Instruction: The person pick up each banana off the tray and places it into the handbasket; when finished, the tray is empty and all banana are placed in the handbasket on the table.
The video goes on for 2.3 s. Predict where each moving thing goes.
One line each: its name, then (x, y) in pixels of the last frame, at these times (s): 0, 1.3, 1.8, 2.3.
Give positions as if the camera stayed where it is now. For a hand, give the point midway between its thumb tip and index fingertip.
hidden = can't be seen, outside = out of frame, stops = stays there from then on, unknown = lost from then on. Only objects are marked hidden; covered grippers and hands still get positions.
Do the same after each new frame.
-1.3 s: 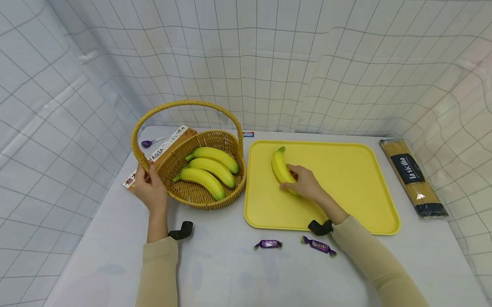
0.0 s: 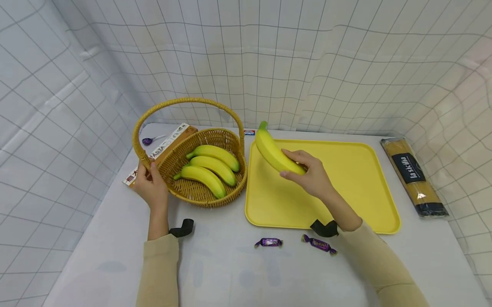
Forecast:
yellow banana: (274, 154) (198, 171) (194, 178) (194, 188)
right hand: (274, 161) (199, 175) (193, 182) (193, 189)

